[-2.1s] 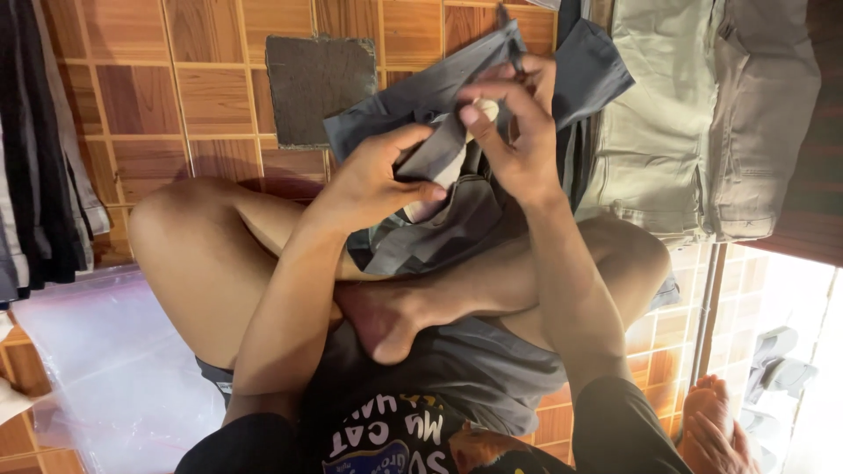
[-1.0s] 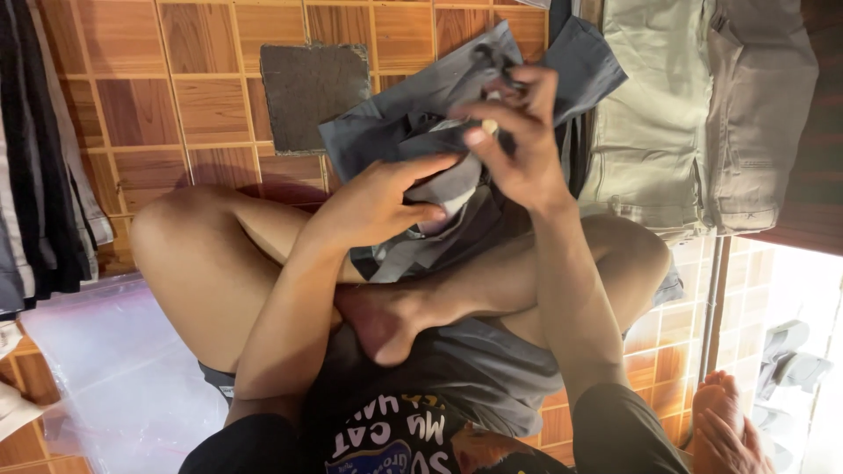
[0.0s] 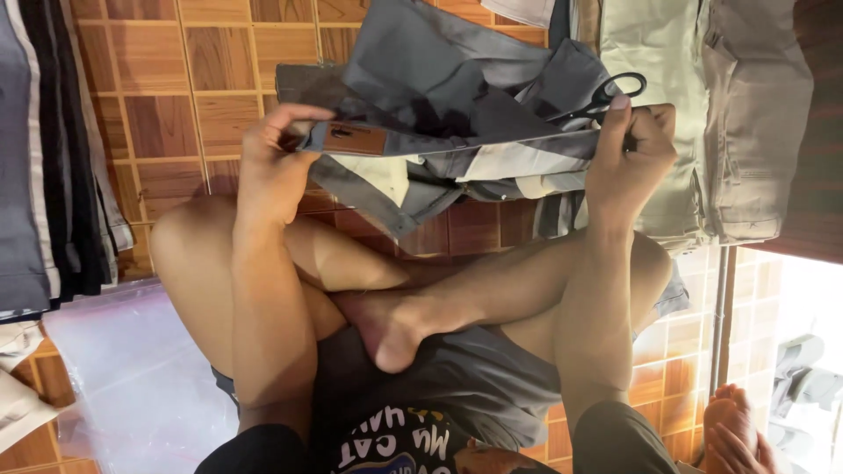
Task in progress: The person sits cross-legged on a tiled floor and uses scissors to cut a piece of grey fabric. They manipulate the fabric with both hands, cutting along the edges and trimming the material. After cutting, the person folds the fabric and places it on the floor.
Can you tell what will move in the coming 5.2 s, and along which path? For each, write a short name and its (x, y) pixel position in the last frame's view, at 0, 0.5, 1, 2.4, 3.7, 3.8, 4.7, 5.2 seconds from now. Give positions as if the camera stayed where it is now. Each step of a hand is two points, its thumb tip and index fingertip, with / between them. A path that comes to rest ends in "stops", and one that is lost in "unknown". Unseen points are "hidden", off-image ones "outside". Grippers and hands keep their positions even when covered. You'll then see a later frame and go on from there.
small black-handled scissors: (603, 103) (586, 106) (580, 107) (461, 141) (508, 99) (546, 83) (579, 91) (583, 100)
left hand: (317, 153)/(327, 116) (307, 171)/(317, 145) (427, 173)/(382, 185) (442, 174)/(420, 202) (427, 176)/(401, 121) (370, 125)/(371, 152) (362, 148)/(335, 196) (397, 156)/(383, 93)
right hand: (621, 101)/(611, 156) (599, 116)/(597, 171) (601, 111)/(595, 170) (464, 159)/(466, 174) (496, 135)/(497, 140) (537, 117)/(535, 129) (581, 107)/(579, 147) (586, 97)/(575, 133)

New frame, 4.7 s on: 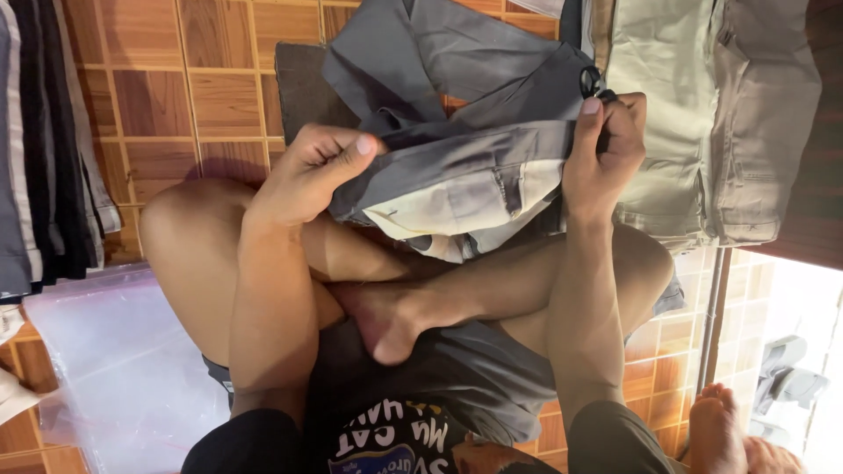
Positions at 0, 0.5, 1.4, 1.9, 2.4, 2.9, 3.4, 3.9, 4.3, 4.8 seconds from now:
grey trousers with cream pocket lining: (461, 132) (466, 107) (458, 110) (453, 100) (441, 100) (437, 86) (438, 79) (441, 90) stops
small black-handled scissors: (593, 87) (594, 96) (655, 99) (509, 93) (500, 99) (487, 95) (496, 87) (489, 111) (494, 107) (472, 115)
left hand: (369, 137)/(338, 186) (405, 147)/(393, 80) (424, 124)/(418, 122) (444, 140)/(446, 137) (407, 118)/(413, 126) (440, 138)/(430, 123) (422, 130)/(421, 133) (436, 138)/(423, 138) (442, 141)/(441, 126) (412, 119)/(427, 87)
right hand: (595, 104)/(589, 145) (598, 93)/(583, 130) (637, 96)/(613, 90) (455, 137)/(459, 115) (464, 140)/(462, 140) (444, 139)/(450, 127) (461, 128)/(460, 132) (442, 158)/(448, 158) (466, 149)/(460, 154) (438, 177)/(442, 175)

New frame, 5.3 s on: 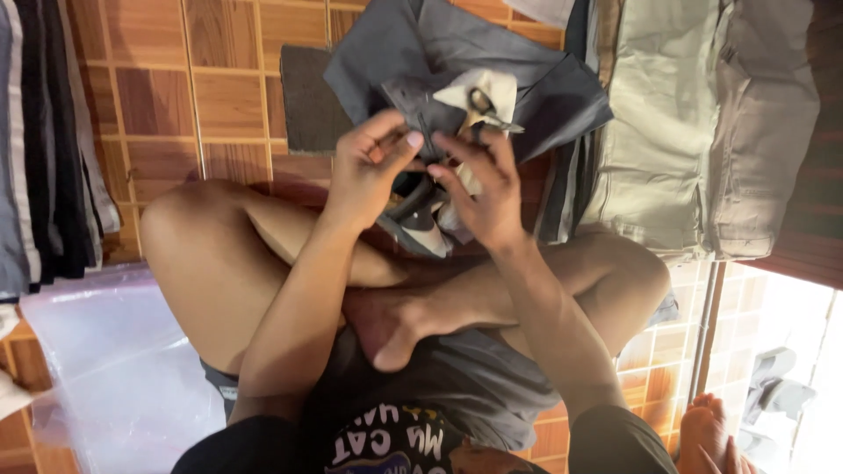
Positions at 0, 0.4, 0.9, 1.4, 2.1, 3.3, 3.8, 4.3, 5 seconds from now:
grey trousers with cream pocket lining: (441, 108) (439, 107) (433, 100) (433, 103) (444, 116) (449, 123) (442, 116) stops
small black-handled scissors: (482, 113) (477, 119) (468, 111) (469, 121) (477, 123) (463, 144) (488, 158) (442, 173) (445, 167)
left hand: (411, 140)/(417, 122) (404, 122)/(412, 97) (393, 131)/(398, 110) (435, 154)/(410, 160) (423, 135)/(423, 155) (422, 146)/(420, 120) (413, 130)/(404, 95) (416, 130)/(404, 107) (419, 132)/(406, 109)
right hand: (432, 165)/(441, 136) (448, 151)/(450, 149) (424, 156)/(427, 128) (436, 156)/(437, 152) (449, 167)/(450, 158) (446, 146)/(443, 123) (470, 176)/(495, 125) (447, 206)/(462, 158) (448, 192)/(463, 150)

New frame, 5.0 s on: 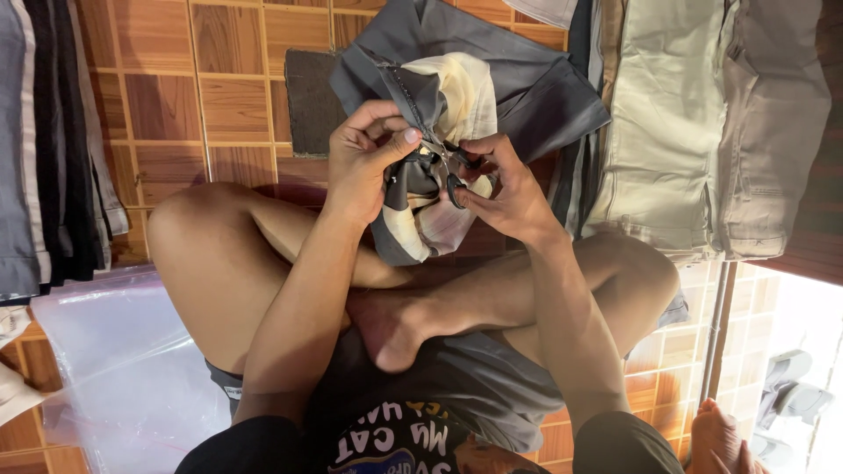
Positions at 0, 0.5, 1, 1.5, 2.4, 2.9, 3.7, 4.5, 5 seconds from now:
grey trousers with cream pocket lining: (448, 113) (446, 112) (447, 113) (444, 117) (444, 114) (445, 114) (440, 113) (459, 132) (466, 137)
small black-handled scissors: (448, 166) (448, 161) (446, 162) (445, 164) (454, 158) (525, 114) hidden (482, 138) (570, 90)
left hand: (421, 131)/(408, 109) (417, 129)/(407, 117) (423, 133)/(412, 123) (420, 133)/(410, 125) (397, 124)/(397, 118) (395, 118)/(393, 113) (388, 117)/(382, 117) (452, 185)/(455, 171) (451, 173)/(443, 167)
right hand: (451, 192)/(466, 149) (450, 185)/(467, 143) (447, 182)/(462, 153) (446, 188)/(457, 165) (457, 173)/(470, 154) (535, 122)/(525, 128) (552, 192)/(565, 218) (475, 178)/(484, 158) (504, 134)/(510, 127)

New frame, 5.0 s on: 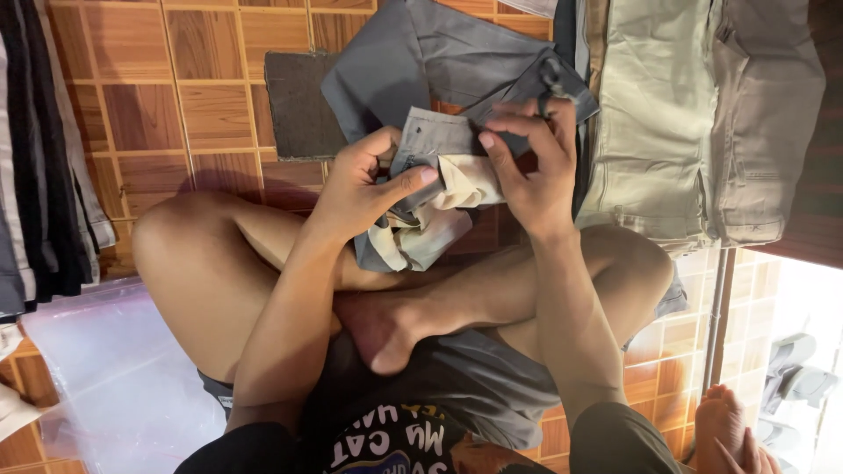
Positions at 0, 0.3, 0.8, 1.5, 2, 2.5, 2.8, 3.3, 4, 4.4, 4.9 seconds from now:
small black-handled scissors: (548, 82) (497, 103) (504, 104) (491, 110) (508, 103) (503, 103) (481, 111) (503, 103) (507, 109) (484, 140) (468, 155)
left hand: (431, 172)/(423, 166) (450, 184)/(443, 171) (448, 178)/(441, 163) (450, 164)/(434, 146) (443, 162)/(444, 147) (434, 156)/(438, 142) (430, 162)/(423, 138) (424, 146)/(429, 143) (431, 174)/(450, 147) (437, 156)/(437, 148) (421, 139)/(425, 140)
right hand: (484, 130)/(489, 123) (456, 156)/(458, 147) (447, 154)/(452, 135) (471, 145)/(463, 148) (486, 138)/(472, 135) (484, 136)/(478, 142) (438, 167)/(447, 145) (481, 139)/(474, 145) (469, 153)/(466, 154) (462, 185)/(465, 161) (474, 188)/(470, 144)

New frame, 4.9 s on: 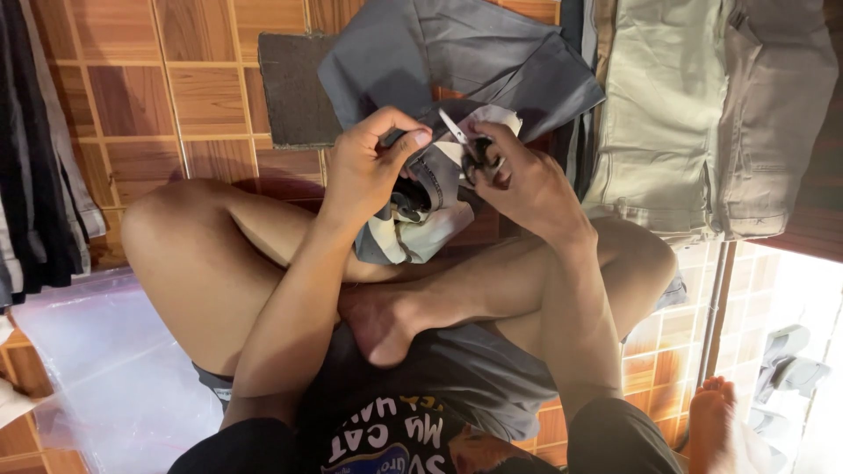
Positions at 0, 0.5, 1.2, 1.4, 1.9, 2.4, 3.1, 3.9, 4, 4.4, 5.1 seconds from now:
small black-handled scissors: (472, 145) (485, 178) (484, 150) (506, 153) (537, 84) (469, 116) (496, 102) (513, 80) (502, 83) (486, 99) (467, 112)
left hand: (424, 129)/(428, 129) (426, 128)/(433, 130) (413, 118)/(419, 130) (379, 104)/(386, 111) (350, 96)/(365, 114) (404, 112)/(401, 152) (405, 123)/(402, 134) (406, 136)/(413, 146) (397, 131)/(391, 159) (417, 128)/(427, 127) (419, 143)/(418, 96)
right hand: (478, 179)/(474, 134) (490, 206)/(497, 152) (490, 171)/(497, 141) (516, 178)/(520, 145) (551, 119)/(532, 124) (453, 148)/(453, 136) (485, 133)/(487, 134) (525, 116)/(510, 105) (512, 123)/(499, 113) (482, 139)/(472, 128) (444, 166)/(444, 150)

